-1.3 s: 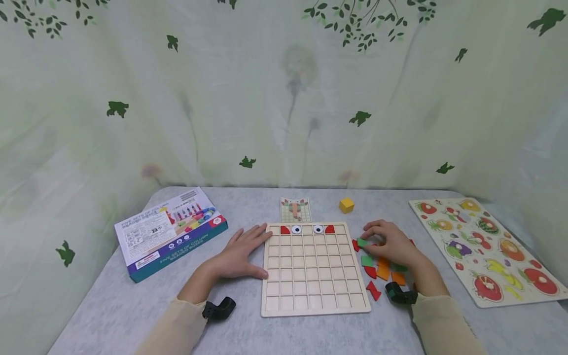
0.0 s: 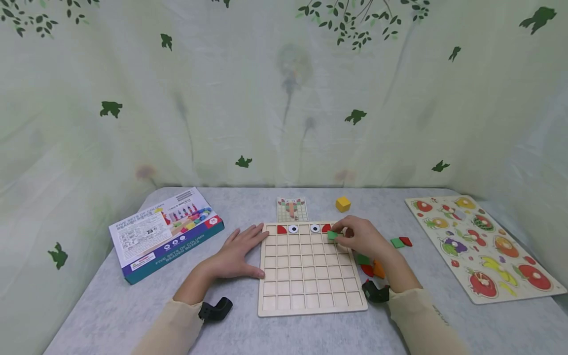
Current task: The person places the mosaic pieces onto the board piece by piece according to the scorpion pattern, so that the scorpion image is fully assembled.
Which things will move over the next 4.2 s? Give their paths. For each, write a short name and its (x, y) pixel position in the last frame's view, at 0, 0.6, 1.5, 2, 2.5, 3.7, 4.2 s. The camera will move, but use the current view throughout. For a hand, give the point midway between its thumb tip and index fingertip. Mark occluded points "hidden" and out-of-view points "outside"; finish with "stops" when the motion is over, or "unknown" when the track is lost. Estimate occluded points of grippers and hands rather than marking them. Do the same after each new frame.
right hand: (325, 237) (324, 237) (323, 238) (325, 237) (343, 229) (393, 239) (393, 242)

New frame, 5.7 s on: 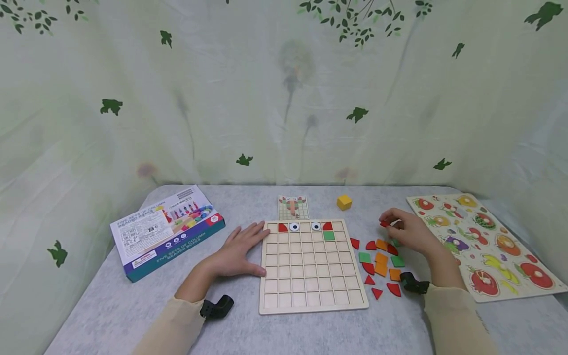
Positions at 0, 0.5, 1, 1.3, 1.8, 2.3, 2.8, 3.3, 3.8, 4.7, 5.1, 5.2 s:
red quarter-circle tile: (385, 223) (375, 225) (359, 226) (350, 229) (343, 233) stops
right hand: (373, 226) (360, 226) (345, 228) (339, 232) (333, 236) (332, 235) (331, 235) (331, 234) (332, 235) (344, 233) (343, 243) (343, 243)

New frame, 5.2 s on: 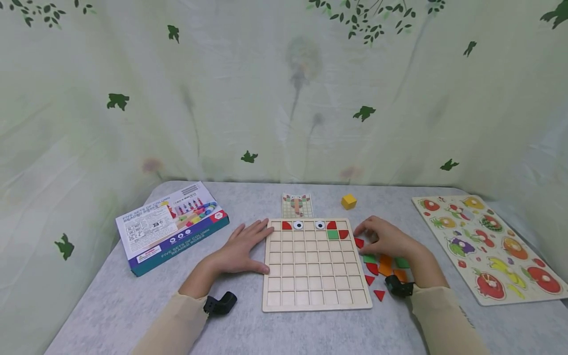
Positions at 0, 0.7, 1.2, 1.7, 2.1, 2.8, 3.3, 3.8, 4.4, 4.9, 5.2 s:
red quarter-circle tile: (359, 243) (362, 237) (365, 230) (356, 227) (340, 215) (324, 227) (323, 230) (321, 234) stops
right hand: (347, 243) (350, 239) (350, 232) (346, 225) (329, 215) (314, 225) (313, 229) (310, 230) (315, 234) stops

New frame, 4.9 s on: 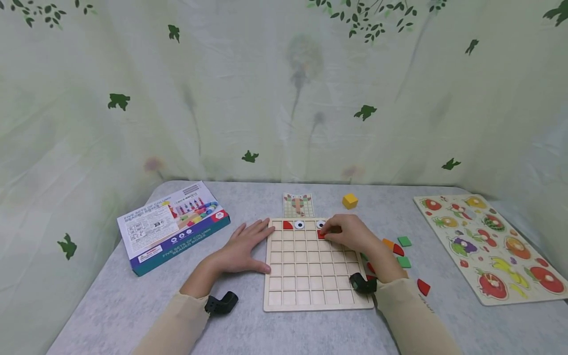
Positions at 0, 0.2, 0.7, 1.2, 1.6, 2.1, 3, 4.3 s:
orange square tile: hidden hidden hidden (387, 244) (387, 244) (387, 244) (385, 237) (368, 214)
right hand: (314, 236) (314, 234) (333, 220) (357, 218) (371, 226) (375, 240) (373, 238) (357, 215)

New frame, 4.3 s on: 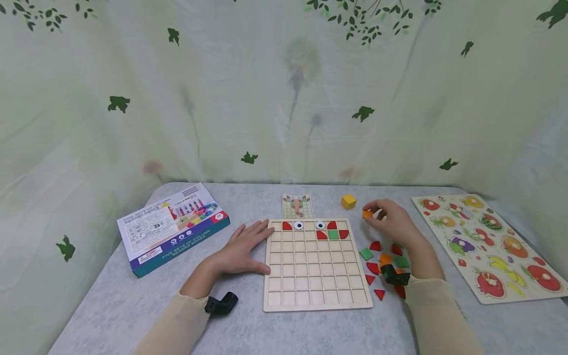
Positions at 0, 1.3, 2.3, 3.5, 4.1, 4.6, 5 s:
orange square tile: (367, 214) (317, 223) (311, 234) stops
right hand: (356, 215) (306, 225) (301, 236) (303, 239) (319, 228) (340, 220) (356, 218)

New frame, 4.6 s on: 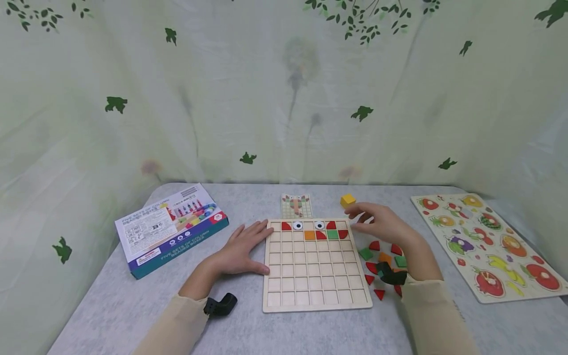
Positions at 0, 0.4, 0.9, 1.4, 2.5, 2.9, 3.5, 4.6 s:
red quarter-circle tile: (375, 246) (375, 246) (375, 246) (375, 246) (373, 236) (373, 233) (370, 229) (326, 219)
right hand: (339, 220) (355, 218) (365, 231) (363, 242) (361, 237) (362, 234) (359, 231) (317, 222)

